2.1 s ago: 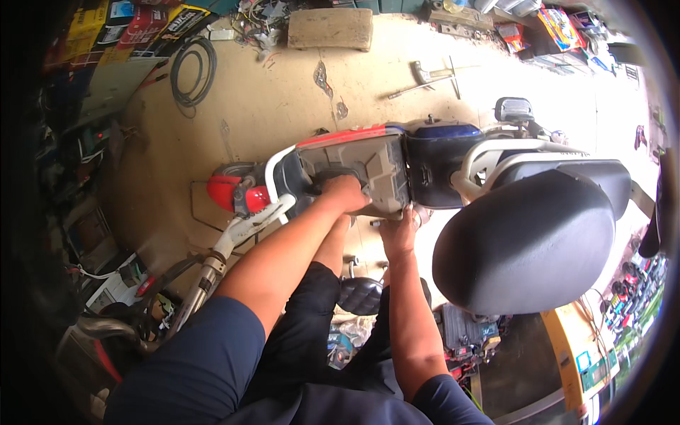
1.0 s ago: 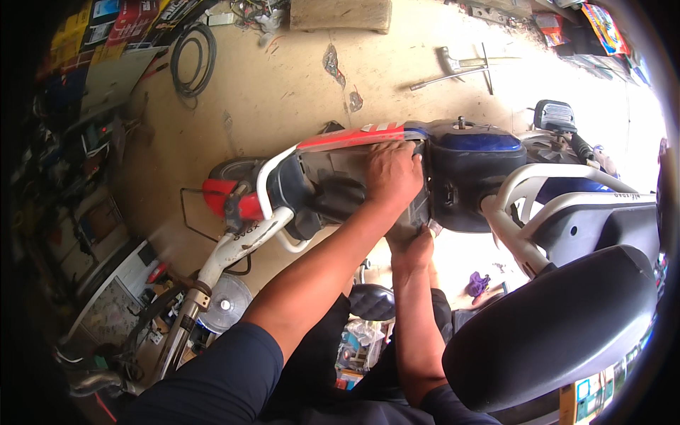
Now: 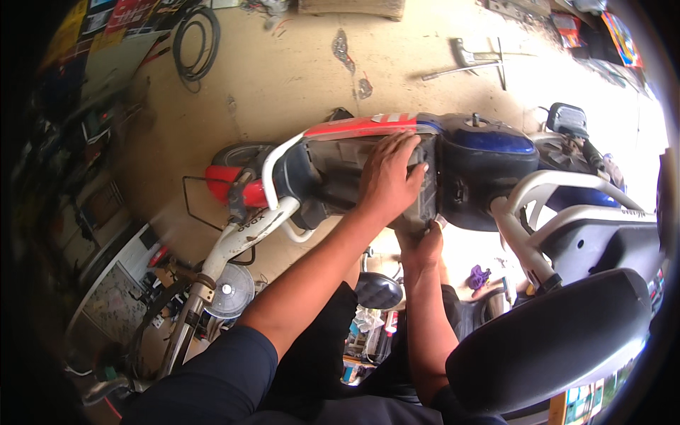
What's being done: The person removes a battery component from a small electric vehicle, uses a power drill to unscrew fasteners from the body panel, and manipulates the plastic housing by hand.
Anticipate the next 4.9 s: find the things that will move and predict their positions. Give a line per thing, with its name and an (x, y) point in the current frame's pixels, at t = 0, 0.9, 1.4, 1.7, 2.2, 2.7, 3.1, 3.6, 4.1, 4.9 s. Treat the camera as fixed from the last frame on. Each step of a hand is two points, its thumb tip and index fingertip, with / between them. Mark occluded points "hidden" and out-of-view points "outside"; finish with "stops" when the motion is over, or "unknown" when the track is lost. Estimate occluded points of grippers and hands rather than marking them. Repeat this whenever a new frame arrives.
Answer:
gray battery case with black handle: (367, 181) (373, 179) (376, 181) (378, 196) (384, 192) (395, 240) (393, 304) (397, 305) (445, 252) (453, 240)
left hand: (422, 164)/(415, 141) (394, 209)/(362, 209) (389, 211)/(360, 213) (382, 228)/(351, 230) (391, 227)/(362, 226) (385, 294)/(356, 286) (389, 352)/(364, 339) (401, 341)/(382, 333) (447, 280)/(432, 274) (462, 247)/(461, 235)
right hand: (431, 218)/(415, 204) (429, 216)/(419, 208) (426, 226)/(414, 221) (430, 247)/(415, 237) (441, 225)/(436, 214) (447, 299)/(443, 278) (422, 347)/(424, 335) (414, 336)/(408, 324) (460, 274)/(457, 269) (473, 267)/(475, 263)

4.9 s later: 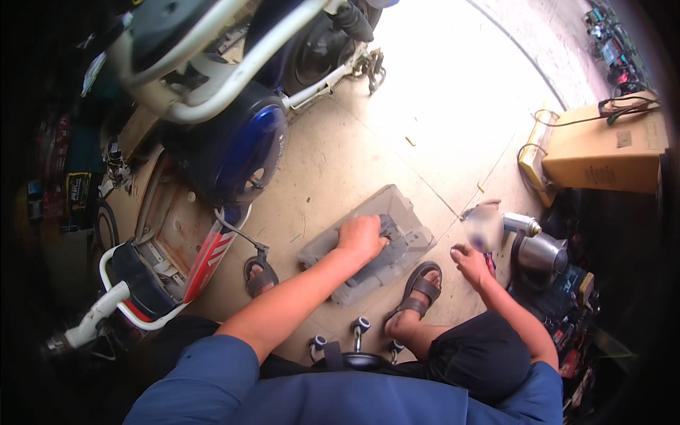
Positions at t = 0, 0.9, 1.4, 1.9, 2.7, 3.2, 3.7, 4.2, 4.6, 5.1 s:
gray battery case with black handle: (367, 244) (373, 259) (369, 262) (362, 257) (411, 300) (410, 289) (413, 291) (437, 294) (440, 315) (466, 342)
left hand: (387, 241)/(372, 230) (346, 235)/(322, 225) (340, 233)/(320, 217) (329, 224)/(312, 216) (374, 284)/(353, 269) (354, 214)/(349, 205) (356, 218)/(351, 206) (365, 251)/(359, 244) (370, 285)/(366, 279) (437, 296)/(433, 277)
right hand: (452, 252)/(455, 248) (421, 323)/(427, 319) (435, 374)/(442, 366) (441, 351)/(445, 340) (421, 315)/(439, 305) (379, 304)/(398, 289) (401, 293)/(410, 281) (433, 286)/(438, 280) (435, 316)/(440, 310) (448, 343)/(457, 340)

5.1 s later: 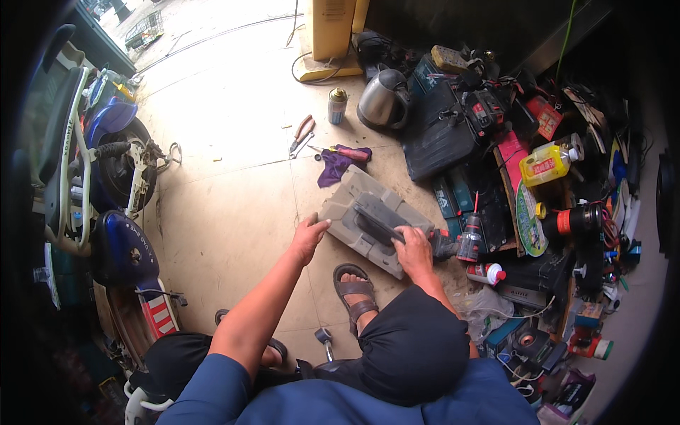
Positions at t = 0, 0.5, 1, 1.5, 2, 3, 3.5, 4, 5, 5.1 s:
gray battery case with black handle: (375, 221) (385, 211) (367, 221) stops
red, white and blue electric scooter: (125, 276) (125, 276) (125, 276) (125, 276) (125, 276) (125, 276) (125, 276) (125, 276) (110, 316) (111, 309)
black power cable with plug: (178, 299) (178, 299) (178, 299) (178, 299) (178, 299) (135, 313) hidden hidden hidden hidden
left hand: (328, 221)/(324, 215) (359, 187)/(345, 177) (283, 222)/(273, 206) (136, 288)/(127, 267) (146, 324)/(136, 314) (124, 296)/(134, 296) (133, 302)/(128, 288) (142, 323)/(138, 317) outside (163, 424)/outside
right hand: (394, 242)/(398, 230) (369, 257)/(392, 227) (377, 239)/(387, 219) (341, 266)/(345, 243) (313, 270)/(318, 261) (292, 211)/(296, 215) (128, 245)/(109, 226) (203, 223)/(199, 193) (106, 374)/(95, 367) (107, 356)/(96, 341)

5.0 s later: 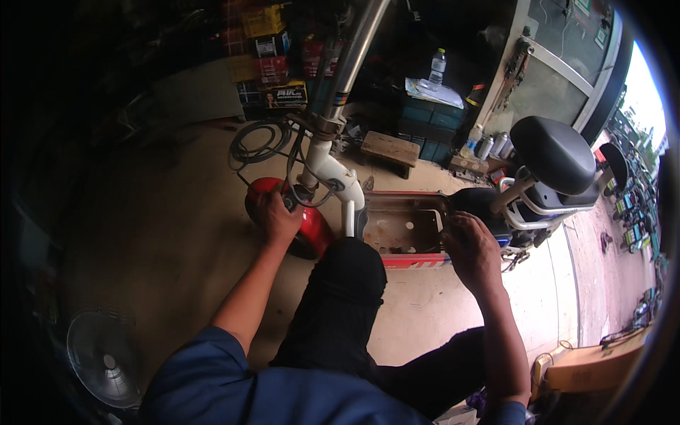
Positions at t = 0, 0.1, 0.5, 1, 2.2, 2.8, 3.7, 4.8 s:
red, white and blue electric scooter: (452, 223) (455, 225) (455, 229) (455, 228) (452, 218) (450, 208) stops
left hand: (303, 203)/(281, 183) (304, 199)/(282, 179) (307, 205)/(286, 191) (304, 204)/(286, 194) (308, 167)/(292, 153) (284, 147)/(284, 131) (298, 133)/(303, 120) (488, 284)/(499, 282)
right hand: (450, 236)/(457, 220) (448, 229)/(458, 218) (430, 243)/(417, 255) (412, 246)/(397, 247) (427, 273)/(436, 260) (450, 382)/(449, 383) (490, 398)/(496, 402) outside

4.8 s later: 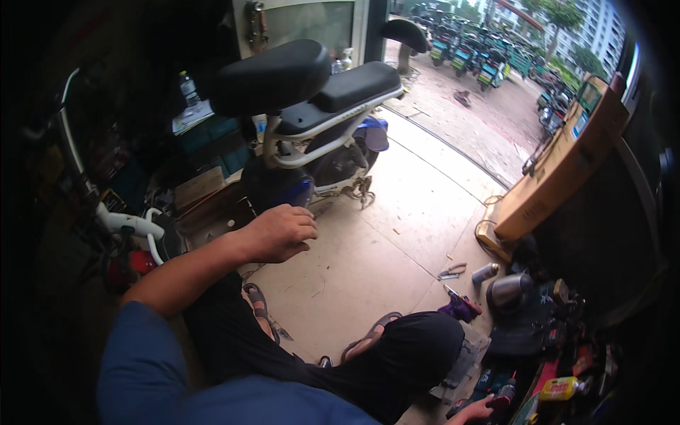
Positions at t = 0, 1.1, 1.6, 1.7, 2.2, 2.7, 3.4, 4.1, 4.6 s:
red and black cordless drill: (489, 406) (230, 244) (219, 239) (220, 241) (225, 243) (227, 242) stops
left hand: (306, 249)/(315, 238) (246, 232)/(241, 230) (227, 223)/(230, 226) (228, 225)/(229, 229) (232, 229)/(230, 232) (235, 229)/(233, 231) stops
right hand: (494, 390)/(493, 399) (259, 233)/(258, 218) (254, 191)/(255, 200) (266, 196)/(269, 203) (275, 191)/(274, 180) (279, 195)/(277, 182) stops

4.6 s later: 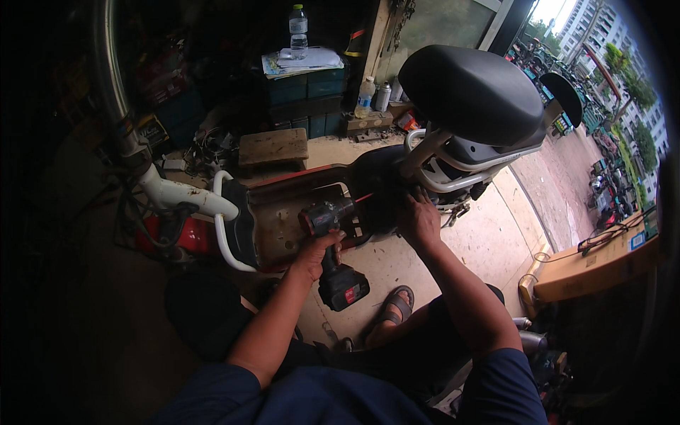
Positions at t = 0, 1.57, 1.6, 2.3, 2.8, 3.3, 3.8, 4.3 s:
red and black cordless drill: (333, 249) (319, 233) stops
left hand: (342, 235)/(339, 234) (335, 222)/(327, 224) (335, 222)/(327, 225) (332, 221)/(325, 223) (335, 220)/(329, 221) stops
right hand: (401, 207)/(406, 191) (402, 216)/(406, 193) (402, 216)/(406, 193) (410, 212)/(420, 192) (435, 197)/(438, 194) stops

